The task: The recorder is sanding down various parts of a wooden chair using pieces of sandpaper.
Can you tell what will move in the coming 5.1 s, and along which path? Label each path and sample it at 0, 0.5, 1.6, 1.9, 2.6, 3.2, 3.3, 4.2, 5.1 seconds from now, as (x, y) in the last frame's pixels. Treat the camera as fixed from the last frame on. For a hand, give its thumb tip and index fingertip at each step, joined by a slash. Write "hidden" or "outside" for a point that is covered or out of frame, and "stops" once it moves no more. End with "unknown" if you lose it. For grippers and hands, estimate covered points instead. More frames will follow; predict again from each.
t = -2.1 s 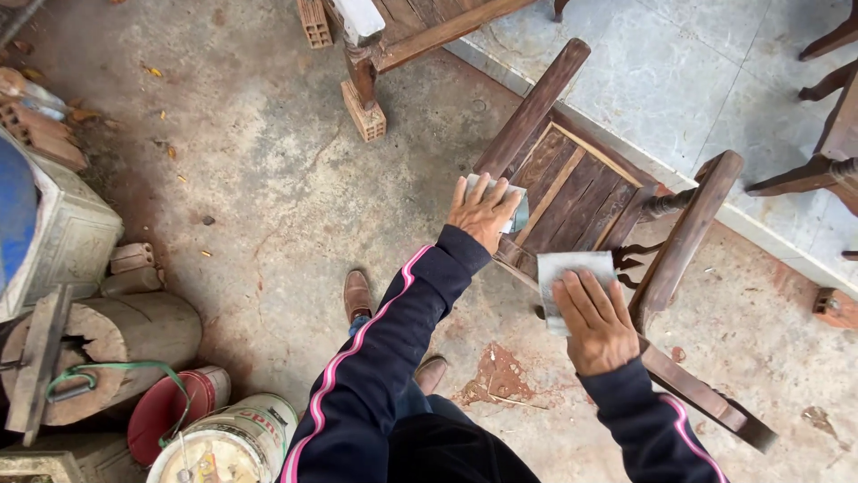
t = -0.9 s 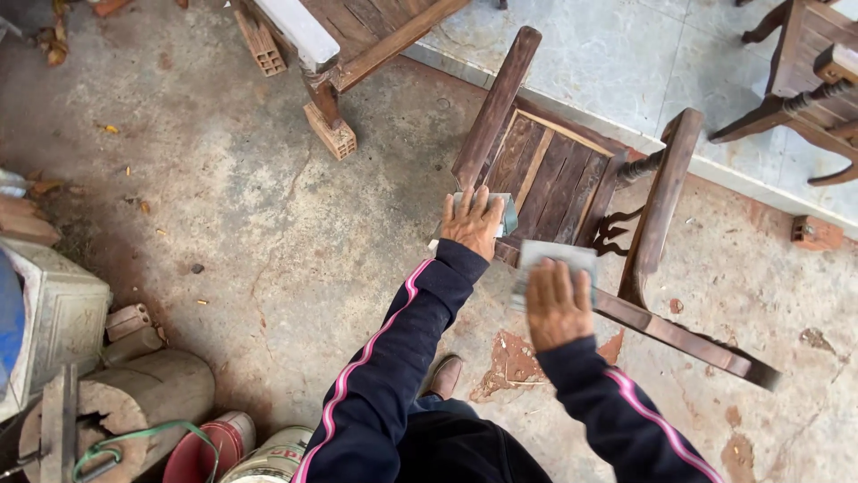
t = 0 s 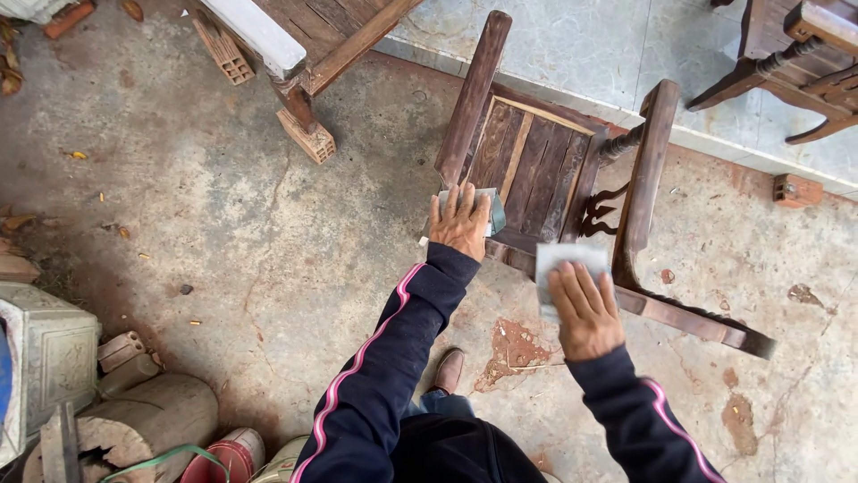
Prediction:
folded gray-teal sandpaper sheet: (476, 211) (473, 212) (468, 206) (466, 206) (465, 205) (548, 240) stops
folded gray-teal sandpaper sheet: (571, 275) (582, 282) (617, 300) (647, 303) (624, 303) (670, 323) (653, 315) (668, 315) (679, 311)
left hand: (478, 223)/(483, 193) (478, 224)/(481, 197) (470, 220)/(476, 191) (467, 221)/(473, 193) (463, 224)/(470, 195) (548, 261)/(566, 232) stops
right hand: (568, 301)/(556, 272) (584, 316)/(568, 279) (599, 317)/(591, 289) (639, 317)/(629, 288) (614, 327)/(610, 296) (652, 349)/(654, 318) (632, 335)/(640, 308) (663, 332)/(657, 310) (663, 321)/(659, 300)

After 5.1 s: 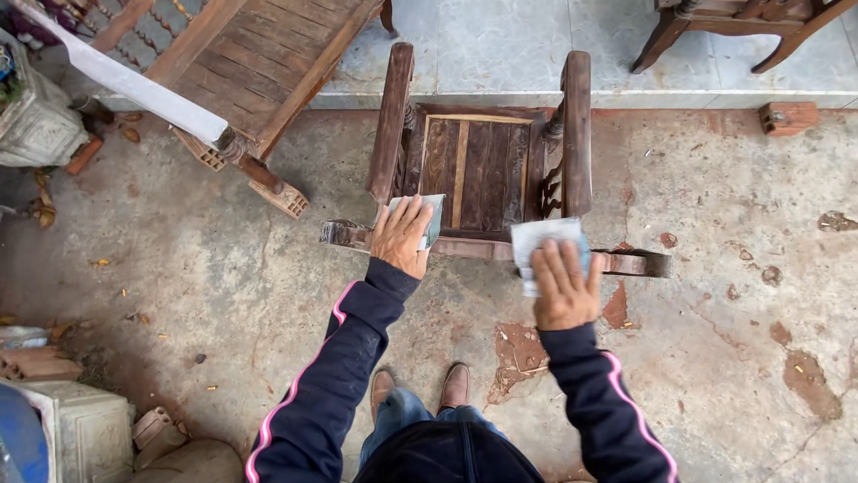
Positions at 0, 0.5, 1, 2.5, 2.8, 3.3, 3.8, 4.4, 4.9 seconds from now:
folded gray-teal sandpaper sheet: (420, 219) (414, 214) (470, 254) (489, 272) (535, 262) (446, 263) (401, 267) (460, 269) (498, 258)
folded gray-teal sandpaper sheet: (550, 252) (532, 245) (625, 256) (635, 227) (650, 237) (633, 202) (627, 220) (617, 219) (611, 210)
left hand: (425, 239)/(428, 205) (421, 235)/(422, 201) (471, 280)/(487, 250) (499, 266)/(468, 257) (553, 262)/(518, 252) (470, 255)/(440, 253) (413, 263)/(385, 263) (479, 270)/(447, 260) (517, 262)/(481, 255)
right hand: (542, 267)/(525, 246) (534, 268)/(522, 246) (613, 271)/(619, 256) (644, 232)/(635, 215) (639, 235)/(626, 221) (650, 202)/(646, 202) (643, 220)/(634, 215) (634, 219)/(634, 221) (628, 210)/(627, 215)

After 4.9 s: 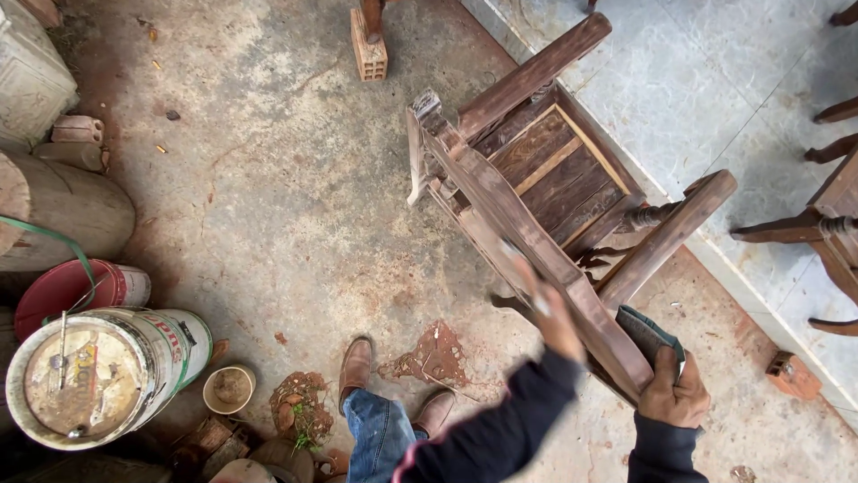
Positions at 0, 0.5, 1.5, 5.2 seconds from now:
folded gray-teal sandpaper sheet: (524, 275) (576, 331) (593, 349) (474, 106)
folded gray-teal sandpaper sheet: (650, 337) (661, 347) (664, 355) hidden
left hand: (540, 294)/(510, 260) (598, 360)/(562, 311) (620, 390)/(589, 330) (505, 161)/(479, 120)
right hand: (666, 350)/(657, 354) (676, 359)/(669, 354) (681, 368)/(671, 367) unknown

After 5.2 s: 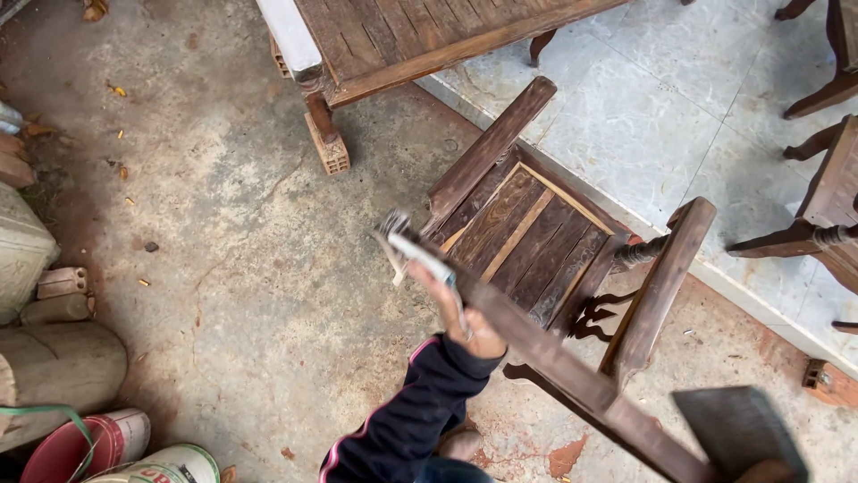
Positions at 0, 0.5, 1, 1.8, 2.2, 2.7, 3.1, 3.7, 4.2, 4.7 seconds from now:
folded gray-teal sandpaper sheet: (426, 264) (596, 71) (647, 178) (715, 67) (634, 12) (782, 41) (757, 18) (776, 82) outside outside
folded gray-teal sandpaper sheet: hidden outside outside outside outside outside outside outside (849, 73) outside
left hand: (469, 309)/(434, 280) (630, 111)/(622, 59) (631, 209)/(676, 175) (689, 115)/(734, 66) (659, 59)/(673, 3) (738, 78)/(781, 22) (753, 76)/(817, 13) (730, 110)/(798, 67) outside outside

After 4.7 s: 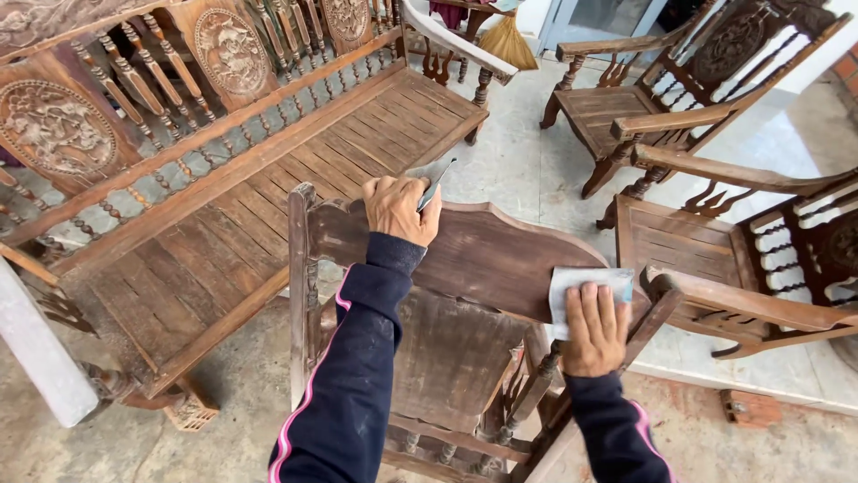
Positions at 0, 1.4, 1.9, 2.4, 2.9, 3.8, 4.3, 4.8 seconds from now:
folded gray-teal sandpaper sheet: (428, 181) (425, 177) (407, 195) (414, 180) (418, 187) (414, 188) (414, 189) (420, 191)
folded gray-teal sandpaper sheet: (590, 298) (578, 294) (540, 302) (546, 279) (531, 266) (556, 312) (547, 324) (529, 302)
left hand: (441, 188)/(427, 190) (433, 183)/(416, 188) (420, 195)/(405, 195) (426, 191)/(410, 193) (427, 193)/(412, 193) (425, 197)/(410, 199) (422, 196)/(408, 197) (430, 199)/(415, 198)
right hand: (574, 300)/(569, 281) (568, 303)/(556, 280) (528, 314)/(520, 287) (527, 290)/(522, 263) (522, 284)/(519, 250) (537, 314)/(533, 311) (527, 338)/(523, 312) (502, 323)/(504, 292)

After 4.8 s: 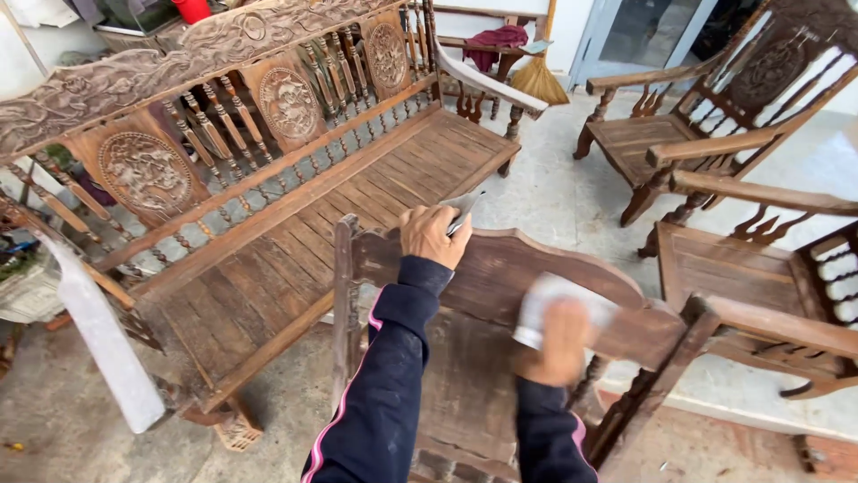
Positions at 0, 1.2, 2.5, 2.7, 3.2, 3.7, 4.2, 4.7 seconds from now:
folded gray-teal sandpaper sheet: (461, 211) (465, 216) (461, 215) (466, 209) (484, 213) (484, 200) (482, 191) (483, 192)
folded gray-teal sandpaper sheet: (563, 311) (581, 280) (506, 298) (626, 321) (527, 384) (504, 376) (464, 369) (444, 373)
left hand: (470, 217)/(457, 217) (471, 223)/(459, 219) (467, 219)/(455, 218) (473, 217)/(461, 218) (486, 219)/(472, 222) (487, 204)/(468, 215) (486, 197)/(467, 209) (488, 196)/(470, 204)
right hand: (537, 333)/(539, 301) (567, 295)/(574, 271) (517, 319)/(513, 288) (594, 330)/(610, 306) (522, 398)/(521, 370) (497, 386)/(497, 361) (458, 379)/(456, 354) (442, 385)/(436, 357)

